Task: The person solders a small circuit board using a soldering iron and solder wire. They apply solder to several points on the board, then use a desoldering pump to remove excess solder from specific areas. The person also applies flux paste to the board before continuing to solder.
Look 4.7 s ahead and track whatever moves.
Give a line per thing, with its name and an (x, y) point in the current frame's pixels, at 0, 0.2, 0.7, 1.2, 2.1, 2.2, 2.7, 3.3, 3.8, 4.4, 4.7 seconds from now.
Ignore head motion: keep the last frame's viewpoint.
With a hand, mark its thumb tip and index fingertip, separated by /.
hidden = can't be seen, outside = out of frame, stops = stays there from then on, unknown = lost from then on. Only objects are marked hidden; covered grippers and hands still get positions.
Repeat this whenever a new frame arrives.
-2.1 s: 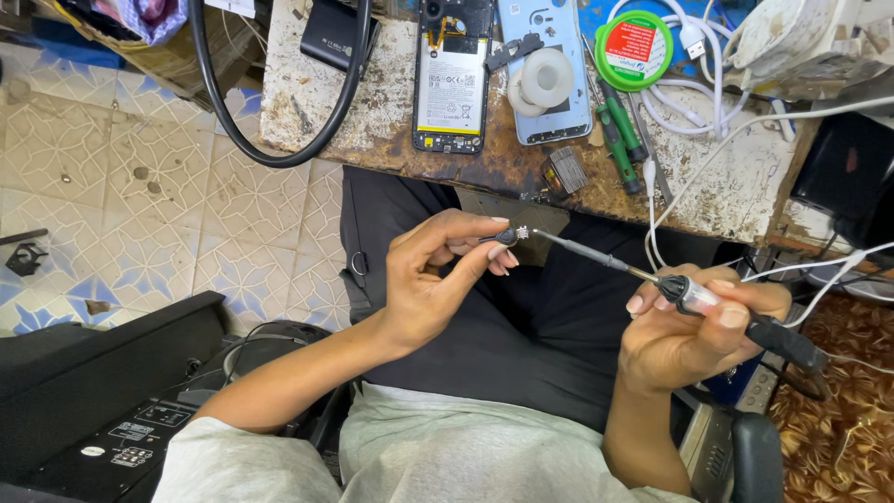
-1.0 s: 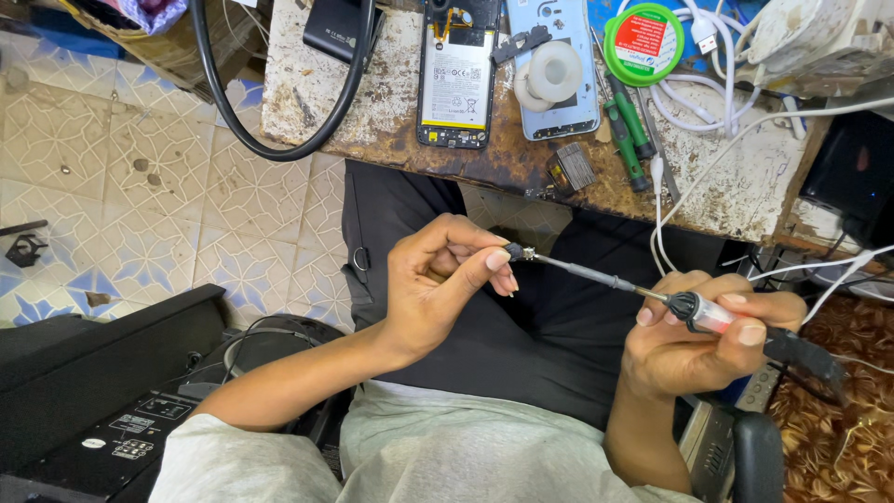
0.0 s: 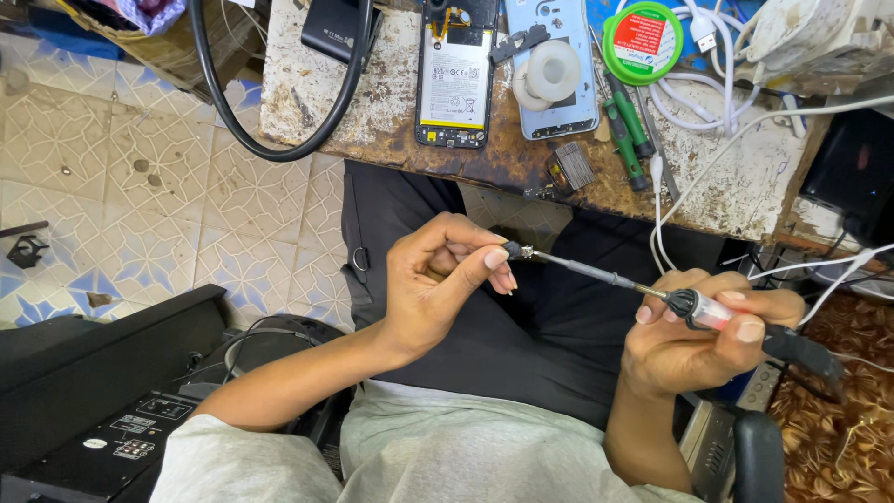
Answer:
soldering iron: (693, 306) (694, 306) (691, 307) (691, 306) (695, 305) (693, 306) (691, 305) (691, 306) (699, 309) outside outside
small black connector piece: (517, 250) (518, 250) (517, 251) (517, 251) (517, 249) (517, 250) (516, 251) (516, 250) (510, 245) (475, 198) (463, 185)
left hand: (499, 254)/(499, 248) (499, 253)/(499, 247) (499, 254)/(499, 249) (499, 254)/(499, 248) (498, 253)/(498, 247) (500, 253)/(499, 247) (500, 255)/(499, 249) (498, 253)/(498, 247) (492, 249)/(492, 243) (459, 199)/(459, 198) (445, 187)/(448, 185)
right hand: (754, 314)/(729, 304) (758, 316)/(730, 307) (755, 317)/(731, 301) (757, 315)/(732, 302) (756, 315)/(734, 302) (755, 315)/(732, 305) (753, 317)/(732, 301) (755, 314)/(732, 305) (761, 322)/(738, 307) outside outside

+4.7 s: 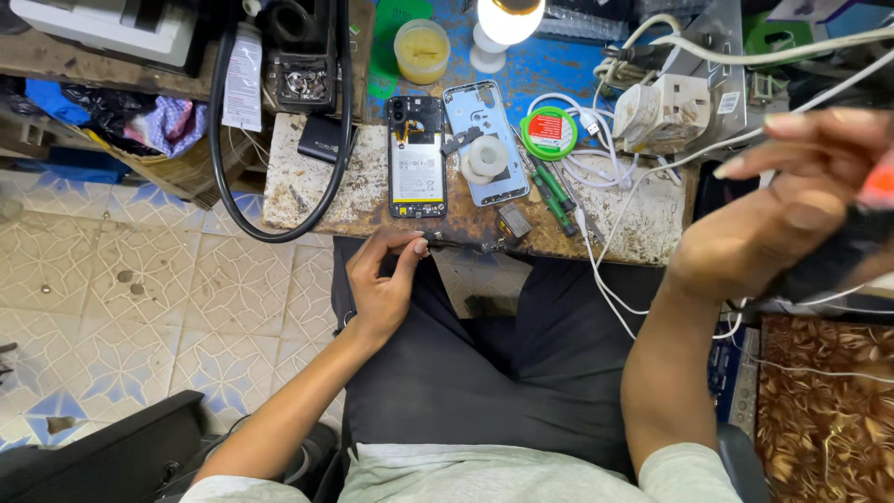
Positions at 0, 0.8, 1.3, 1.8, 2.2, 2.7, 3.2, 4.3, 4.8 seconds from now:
soldering iron: (873, 203) (621, 291) (607, 284) (634, 323) (607, 291) (604, 306) (637, 312) (574, 297) (600, 289)
white solder wire spool: (485, 158) (485, 158) (485, 158) (485, 158) (485, 158) (485, 158) (485, 158) (492, 318) (512, 319)
small black connector piece: (432, 238) (479, 261) (513, 279) (491, 269) (469, 267) (430, 231) hidden (382, 189) (382, 189)
left hand: (418, 241)/(420, 239) (473, 269)/(471, 260) (512, 285)/(501, 265) (495, 275)/(495, 279) (471, 271)/(471, 277) (433, 236)/(428, 237) (410, 199)/(396, 180) (520, 317)/(494, 305) (541, 314)/(526, 305)
right hand: (824, 206)/(822, 129) (609, 335)/(627, 301) (599, 325)/(611, 295) (649, 344)/(657, 341) (633, 297)/(633, 296) (624, 313)/(631, 311) (664, 329)/(669, 323) (517, 342)/(544, 309) (544, 314)/(567, 298)

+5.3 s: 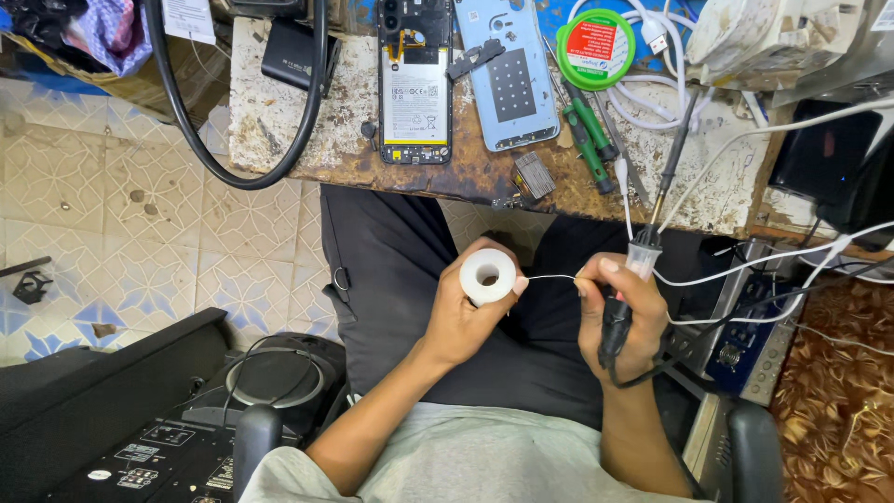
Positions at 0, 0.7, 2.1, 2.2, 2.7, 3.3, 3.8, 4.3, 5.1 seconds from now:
soldering iron: (643, 251) (716, 326) (595, 282) (595, 281) (594, 282) (590, 284) (595, 285) (591, 282) (587, 284)
white solder wire spool: (487, 277) (456, 243) stops
left hand: (524, 277)/(524, 280) (490, 224)/(475, 238) stops
right hand: (581, 278)/(603, 264) (763, 362)/(759, 330) (596, 311)/(608, 290) (596, 310)/(606, 291) (597, 310)/(608, 291) (595, 313)/(604, 294) (598, 317)/(607, 296) (594, 312)/(602, 293) (588, 315)/(596, 293)

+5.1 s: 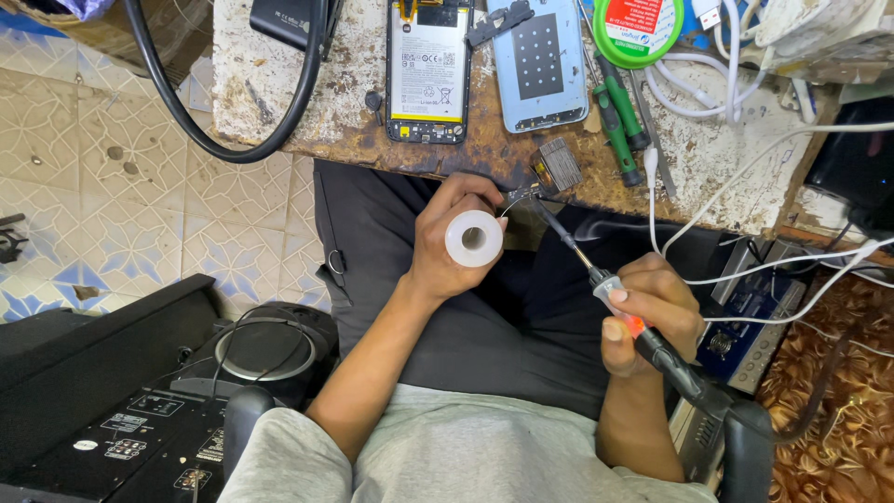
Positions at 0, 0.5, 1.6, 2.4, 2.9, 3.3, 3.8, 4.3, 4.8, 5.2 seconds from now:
soldering iron: (606, 286) (603, 285) (605, 287) (626, 292) (624, 289) stops
white solder wire spool: (474, 239) (474, 239) (476, 239) (484, 244) stops
left hand: (507, 213)/(492, 229) (509, 214)/(495, 228) (512, 213)/(497, 227) (519, 215)/(501, 228) (523, 219)/(504, 230) stops
right hand: (606, 321)/(614, 297) (603, 320)/(611, 297) (604, 320)/(610, 298) (627, 331)/(641, 307) (627, 325)/(639, 301) (623, 319)/(636, 298) stops

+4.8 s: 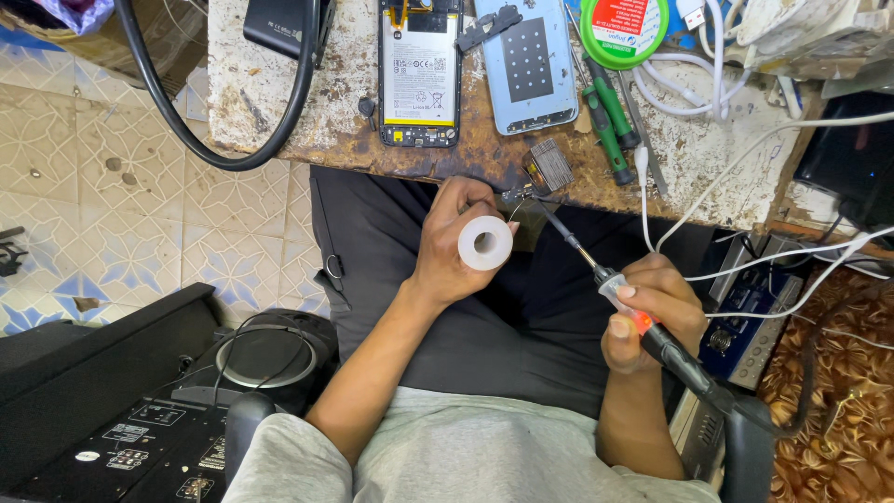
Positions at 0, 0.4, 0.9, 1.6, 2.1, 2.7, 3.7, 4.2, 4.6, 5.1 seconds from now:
soldering iron: (610, 284) (611, 284) (610, 284) (649, 311) (642, 279) (633, 183) (605, 138) (651, 181) (553, 197) (556, 208)
white solder wire spool: (485, 243) (483, 243) (485, 243) (424, 231) (333, 148) (324, 113) stops
small ridged metal block: (549, 165) (549, 165) (549, 165) (549, 165) (549, 165) (549, 165) (559, 170) (581, 159) stops
left hand: (517, 219)/(498, 228) (517, 220)/(498, 228) (517, 219)/(499, 228) (464, 205)/(451, 208) (364, 117)/(280, 82) (383, 136)/(307, 108) (525, 210)/(524, 190) (512, 212)/(506, 196) (509, 214)/(503, 193) (493, 204)/(500, 220)
right hand: (615, 318)/(624, 294) (612, 317)/(622, 293) (613, 317)/(623, 294) (670, 352)/(692, 329) (625, 318)/(641, 303) (572, 225)/(605, 204) (549, 187)/(578, 145) (586, 233)/(613, 196) (525, 236)/(522, 210) (517, 254)/(526, 224)

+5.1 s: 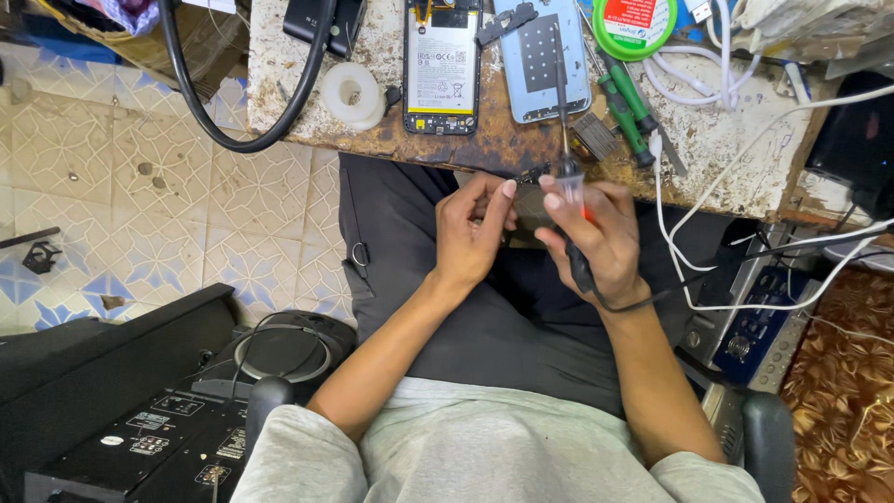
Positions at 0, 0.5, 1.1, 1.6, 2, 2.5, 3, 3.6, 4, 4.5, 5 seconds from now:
soldering iron: (570, 180) (586, 292) (579, 280) (583, 276) (583, 276) (585, 277) (586, 275) (658, 291) (645, 293) (597, 280) (583, 275)
right hand: (533, 227)/(541, 195) (577, 322)/(591, 308) (577, 306)/(585, 296) (584, 301)/(593, 291) (587, 300)/(596, 290) (589, 301)/(597, 293) (589, 299)/(595, 291) (655, 326)/(667, 312) (645, 329)/(654, 318) (603, 309)/(609, 294) (586, 301)/(593, 290)

